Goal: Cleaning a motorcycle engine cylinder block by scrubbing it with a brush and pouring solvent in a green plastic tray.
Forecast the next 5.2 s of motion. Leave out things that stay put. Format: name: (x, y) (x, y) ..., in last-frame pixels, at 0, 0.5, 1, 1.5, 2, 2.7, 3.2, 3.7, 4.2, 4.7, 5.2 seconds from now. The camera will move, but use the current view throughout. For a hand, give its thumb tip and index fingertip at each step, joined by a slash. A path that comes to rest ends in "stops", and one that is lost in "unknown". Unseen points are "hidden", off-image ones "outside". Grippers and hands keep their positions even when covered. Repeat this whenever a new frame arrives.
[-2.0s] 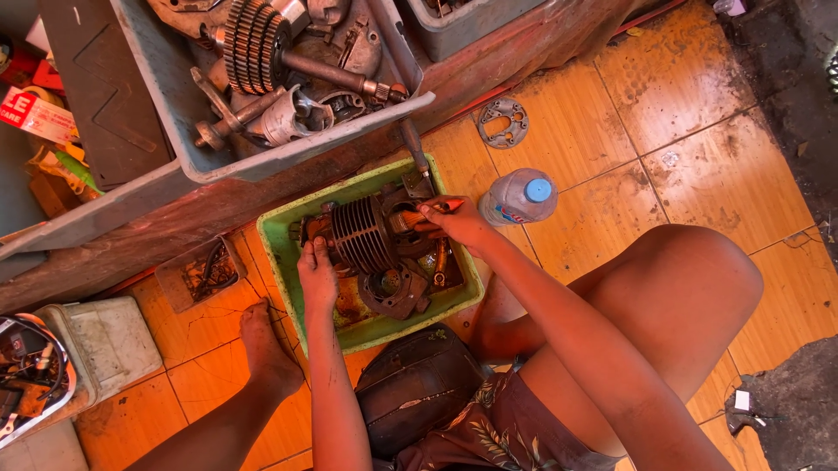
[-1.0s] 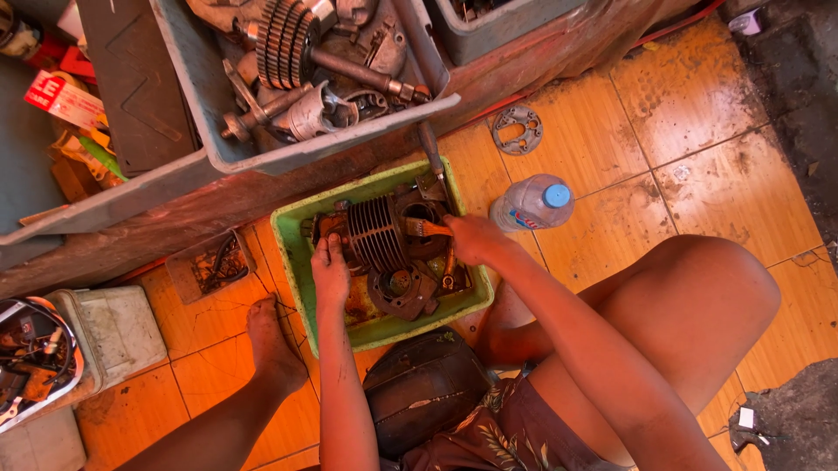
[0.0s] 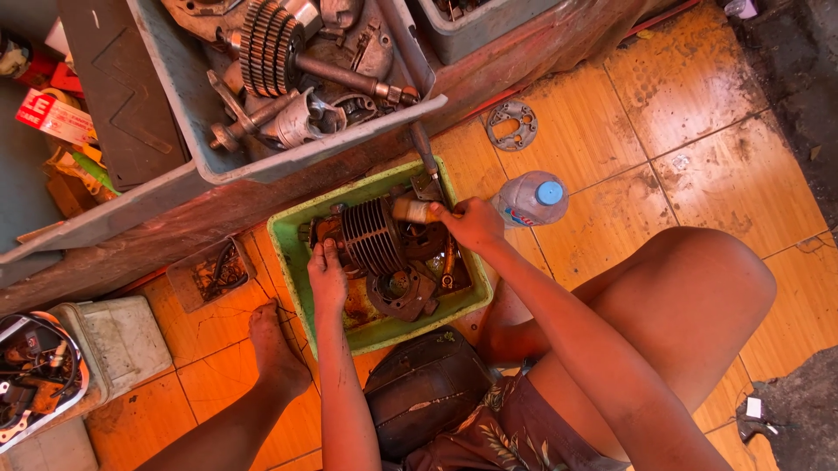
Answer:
orange-handled brush: (422, 212) (421, 236) (422, 220) (424, 220) (423, 219) (423, 230) (422, 231) (376, 207) (343, 233) (363, 252) (365, 226)
left hand: (326, 240)/(329, 239) (320, 246)/(334, 250) (349, 260)/(329, 248) (310, 354)/(279, 312) (318, 344)/(282, 306) (325, 240)/(338, 240) (327, 233)/(319, 240) (328, 240)/(325, 241) (338, 241)/(347, 236) (336, 241)/(339, 238) (336, 242)/(334, 239)
right hand: (431, 206)/(452, 219) (422, 232)/(431, 224) (428, 226)/(433, 214) (431, 226)/(435, 214) (432, 219)/(434, 211) (433, 230)/(434, 221) (432, 234)/(437, 225) (397, 214)/(396, 200) (342, 229)/(338, 224) (360, 251)/(359, 255) (364, 224)/(362, 226)

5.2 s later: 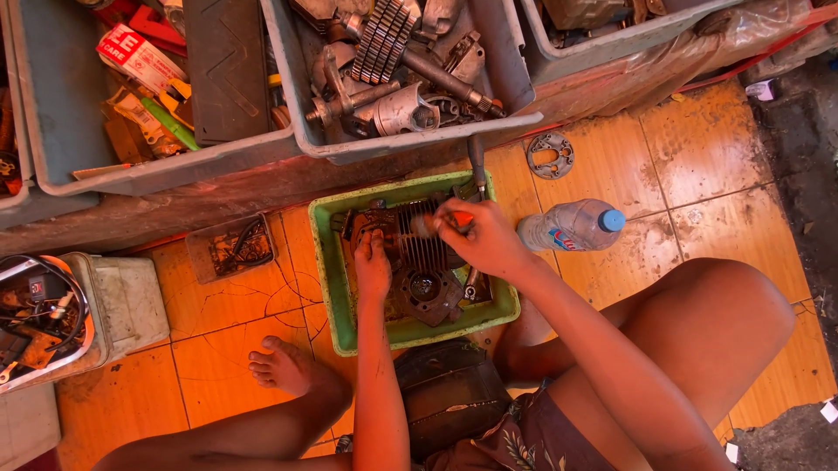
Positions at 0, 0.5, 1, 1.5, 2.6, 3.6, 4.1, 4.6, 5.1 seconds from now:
orange-handled brush: (440, 222) (478, 201) (454, 214) (465, 236) (433, 244) (436, 307) (442, 271) (430, 299) (469, 227)
right hand: (441, 221)/(435, 222) (469, 196)/(471, 200) (429, 218)/(451, 224) (439, 243)/(460, 255) (415, 251)/(415, 245) (442, 320)/(436, 308) (446, 290)/(441, 275) (431, 312)/(425, 304) (464, 230)/(460, 224)

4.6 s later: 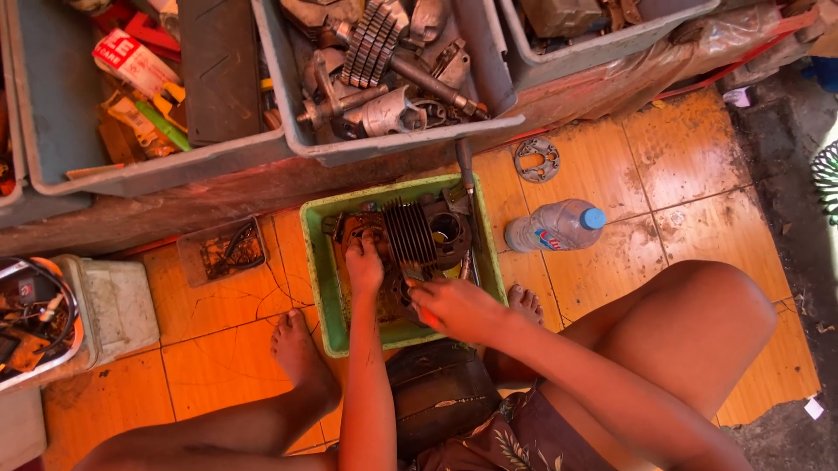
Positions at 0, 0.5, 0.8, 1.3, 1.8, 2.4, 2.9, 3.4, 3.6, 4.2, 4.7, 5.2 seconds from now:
orange-handled brush: (420, 296) (457, 225) (441, 249) (431, 269) (425, 267) (417, 273) (415, 279) (433, 300) (432, 272) (457, 255) (459, 279) (461, 253)
right hand: (421, 309)/(415, 301) (453, 227)/(449, 222) (433, 254)/(430, 253) (423, 272)/(418, 266) (423, 273)/(416, 277) (413, 283)/(411, 271) (427, 307)/(413, 285) (434, 312)/(429, 306) (439, 297)/(434, 291) (462, 273)/(453, 254) (467, 294)/(459, 292) (460, 267)/(457, 260)

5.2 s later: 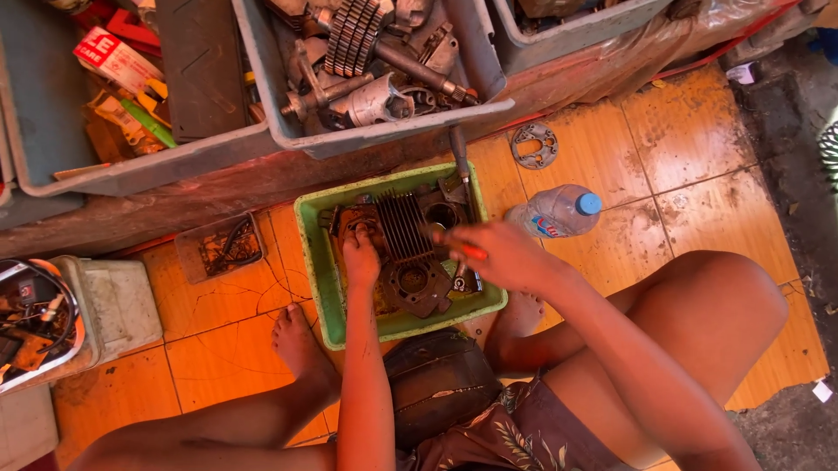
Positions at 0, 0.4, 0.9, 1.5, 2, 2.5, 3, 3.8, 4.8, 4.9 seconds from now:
orange-handled brush: (453, 243) (452, 250) (441, 215) (436, 225) (440, 234) (444, 213) (394, 230) (388, 219) (400, 228) (399, 213)
right hand: (452, 258)/(450, 251) (436, 254)/(448, 261) (422, 207)/(439, 228) (406, 232)/(422, 242) (415, 239)/(437, 234) (420, 205)/(430, 209) (393, 245)/(402, 245) (380, 225)/(385, 223) (383, 239)/(385, 239) (400, 227)/(398, 216)

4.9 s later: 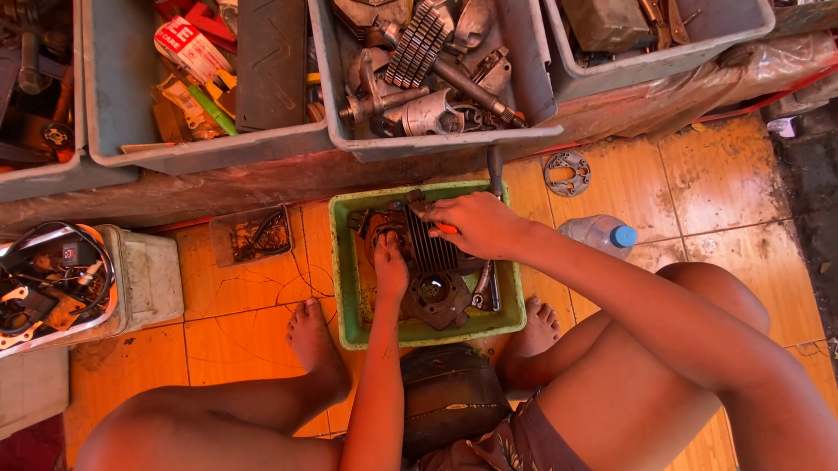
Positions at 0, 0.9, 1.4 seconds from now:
orange-handled brush: (436, 220) (441, 321) (440, 281)
left hand: (389, 231)/(382, 234) (391, 232)/(382, 233) (390, 234)/(399, 246)
right hand: (436, 234)/(434, 223) (452, 324)/(450, 319) (456, 302)/(435, 292)

